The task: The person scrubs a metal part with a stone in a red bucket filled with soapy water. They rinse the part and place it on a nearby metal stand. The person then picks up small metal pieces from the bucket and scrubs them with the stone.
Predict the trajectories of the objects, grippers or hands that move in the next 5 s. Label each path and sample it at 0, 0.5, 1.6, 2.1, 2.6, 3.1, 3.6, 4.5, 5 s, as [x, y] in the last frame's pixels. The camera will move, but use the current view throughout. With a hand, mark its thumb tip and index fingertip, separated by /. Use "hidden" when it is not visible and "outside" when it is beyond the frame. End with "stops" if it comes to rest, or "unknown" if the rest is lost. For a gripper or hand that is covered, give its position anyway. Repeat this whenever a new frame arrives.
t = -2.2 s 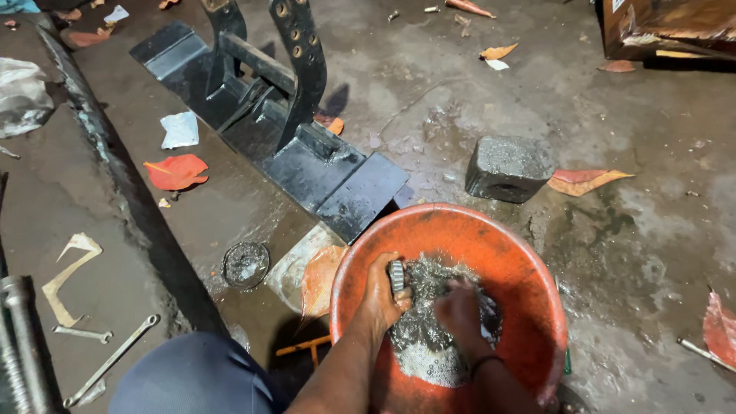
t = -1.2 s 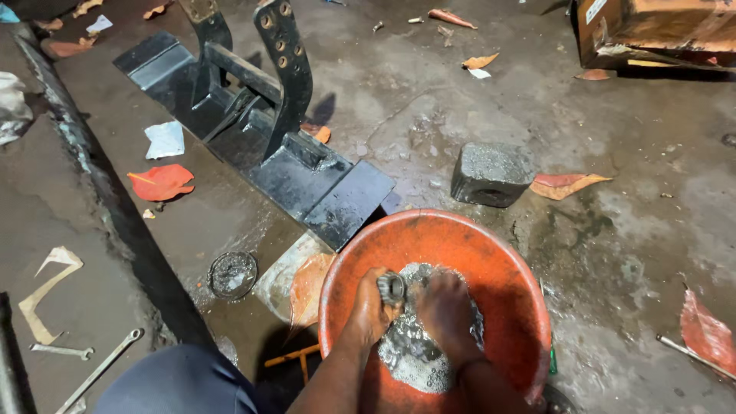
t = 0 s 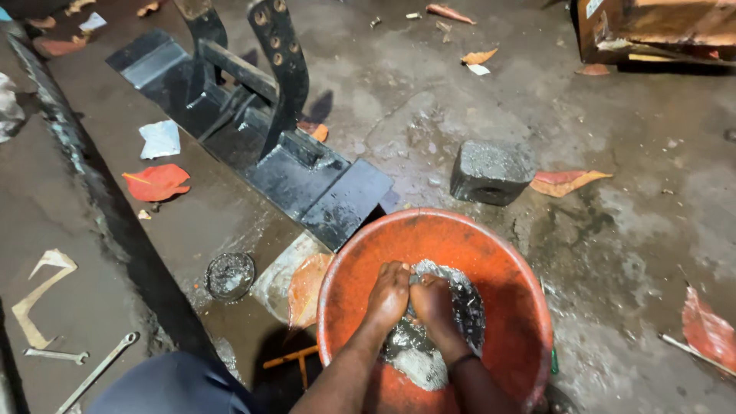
small metal roller bearing: [393, 281] [392, 278] [399, 281] [404, 276] [406, 281] [404, 292] [409, 293] [395, 285] [388, 280]
left hand: [403, 267]/[405, 269] [380, 255]/[395, 273] [380, 253]/[404, 258] [380, 250]/[414, 278] [396, 251]/[401, 283] [398, 252]/[416, 275] [402, 266]/[402, 269] [402, 257]/[418, 262] [371, 266]/[398, 264]
right hand: [415, 287]/[412, 284] [434, 298]/[448, 280] [407, 281]/[405, 262] [432, 260]/[425, 260] [410, 271]/[408, 279] [432, 277]/[415, 275] [422, 267]/[415, 267] [409, 266]/[412, 273] [397, 277]/[393, 266]

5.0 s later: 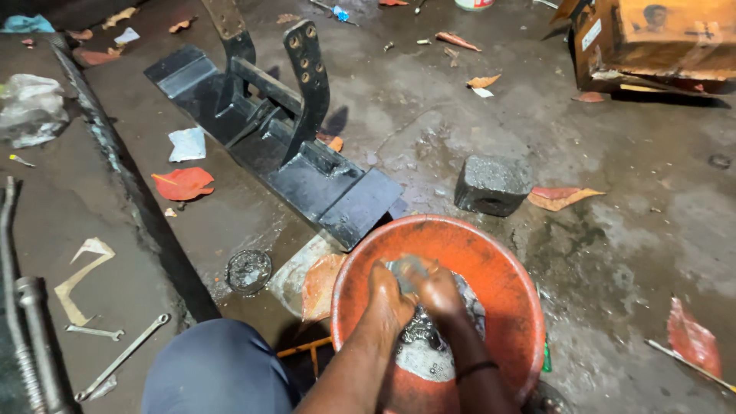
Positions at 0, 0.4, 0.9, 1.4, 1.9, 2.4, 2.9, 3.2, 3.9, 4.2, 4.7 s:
small metal roller bearing: [397, 274] [400, 275] [407, 270] [407, 263] [412, 264] [407, 262] [416, 267] [408, 259] [413, 263] [402, 256] [402, 259]
grey scrubbing pad: [409, 270] [413, 257] [413, 263] [423, 260] [424, 243] [418, 256] [423, 242] [456, 228] [424, 243] [422, 255] [416, 246]
left hand: [382, 261]/[407, 260] [392, 261]/[415, 257] [395, 246]/[415, 253] [396, 244]/[419, 246] [401, 249]/[425, 257] [400, 241]/[413, 247] [410, 240]/[433, 255] [394, 241]/[415, 254] [410, 240]/[429, 244] [391, 240]/[416, 248] [390, 244]/[416, 251]
right hand: [406, 269]/[403, 260] [413, 251]/[407, 260] [408, 263]/[404, 257] [419, 264]/[415, 253] [422, 236]/[424, 249] [409, 262]/[410, 250] [421, 240]/[417, 243] [450, 218]/[457, 216] [426, 239]/[425, 239] [419, 259]/[414, 245] [422, 251]/[415, 240]

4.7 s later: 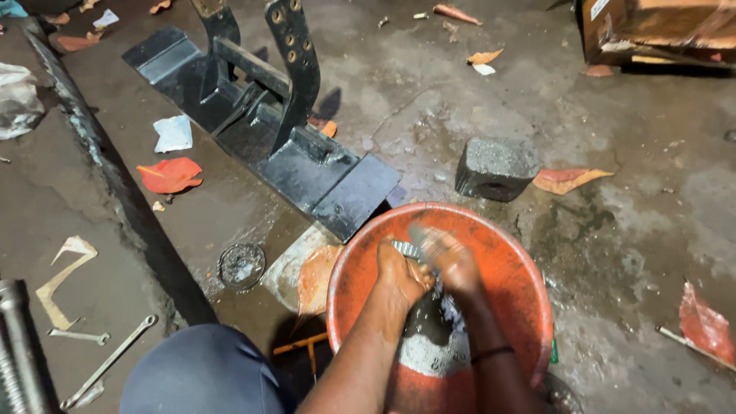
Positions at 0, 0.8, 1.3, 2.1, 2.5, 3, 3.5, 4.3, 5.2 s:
small metal roller bearing: [406, 250] [417, 250] [423, 249] [423, 246] [423, 248] [419, 244] [423, 243] [424, 254] [420, 250]
grey scrubbing pad: [421, 237] [423, 234] [443, 231] [441, 229] [435, 228] [431, 243] [448, 235] [428, 244] [462, 229]
left hand: [394, 234]/[421, 242] [400, 221]/[427, 237] [406, 228]/[430, 242] [401, 215]/[434, 245] [406, 232]/[434, 238] [409, 221]/[435, 242] [405, 224]/[434, 250] [398, 231]/[432, 236] [398, 218]/[428, 248]
right hand: [427, 242]/[420, 231] [435, 233]/[423, 227] [449, 221]/[440, 221] [455, 218]/[445, 213] [436, 227]/[433, 228] [421, 249]/[416, 239] [462, 228]/[447, 226] [421, 257]/[417, 238] [484, 218]/[466, 217]

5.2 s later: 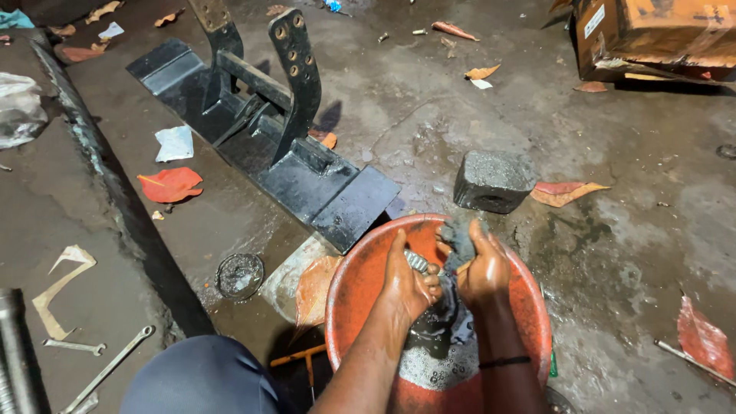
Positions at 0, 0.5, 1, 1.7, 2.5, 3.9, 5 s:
small metal roller bearing: [417, 262] [421, 261] [403, 259] [393, 275] [406, 298] [416, 290] [410, 288]
grey scrubbing pad: [459, 241] [432, 243] [419, 262] [438, 294] hidden hidden hidden
left hand: [395, 231]/[425, 260] [411, 243]/[445, 251] [391, 240]/[424, 249] [380, 248]/[414, 252] [393, 259]/[404, 284] [412, 254]/[429, 286] [398, 253]/[416, 288]
right hand: [480, 230]/[462, 229] [430, 243]/[433, 242] [410, 270]/[406, 260] [441, 301]/[461, 285] [403, 283]/[405, 292] [429, 287]/[420, 293] [407, 285]/[406, 294]

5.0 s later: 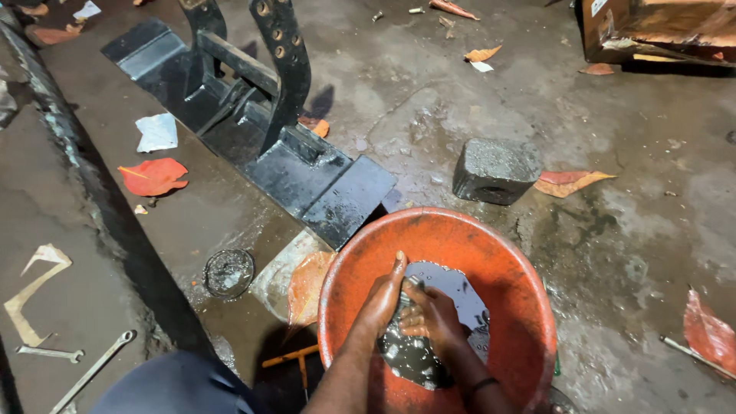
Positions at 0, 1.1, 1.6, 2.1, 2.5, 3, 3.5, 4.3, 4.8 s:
small metal roller bearing: [411, 290] [421, 297] [415, 293] [417, 296] [414, 296] [409, 281] [405, 290] [397, 303] [402, 306]
left hand: [398, 254]/[418, 290] [405, 260]/[424, 292] [393, 252]/[418, 297] [399, 256]/[422, 298] [400, 257]/[420, 295] [395, 264]/[412, 272] [395, 275]/[404, 278] [396, 280]/[405, 283] [384, 262]/[405, 274]
right hand: [408, 287]/[406, 295] [425, 296]/[416, 298] [428, 280]/[415, 305] [413, 307]/[423, 282] [424, 290]/[418, 286] [409, 303]/[428, 284] [421, 304]/[433, 279] [390, 281]/[390, 277] [411, 286]/[424, 288]

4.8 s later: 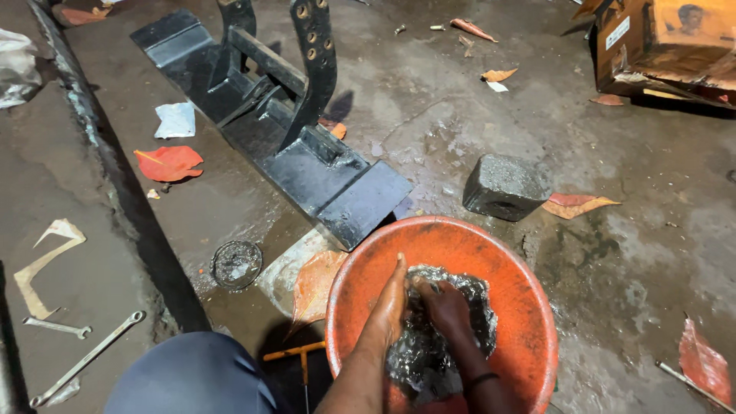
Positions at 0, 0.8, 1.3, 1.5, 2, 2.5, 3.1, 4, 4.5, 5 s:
small metal roller bearing: [408, 301] [433, 292] [427, 290] [428, 289] [428, 293] [429, 294] [433, 287] [420, 277] [406, 283] [401, 285]
left hand: [396, 258]/[412, 271] [429, 267]/[432, 284] [414, 255]/[434, 284] [418, 255]/[428, 281] [416, 254]/[435, 288] [418, 254]/[432, 279] [416, 250]/[429, 274] [408, 245]/[424, 270] [397, 265]/[403, 268] [397, 277]/[405, 278]
right hand: [420, 282]/[430, 286] [434, 283]/[426, 293] [429, 275]/[425, 295] [423, 300]/[431, 279] [426, 299]/[423, 283] [430, 295]/[428, 284] [446, 275]/[435, 290] [445, 286]/[449, 284] [426, 311]/[421, 295] [468, 279]/[456, 276]

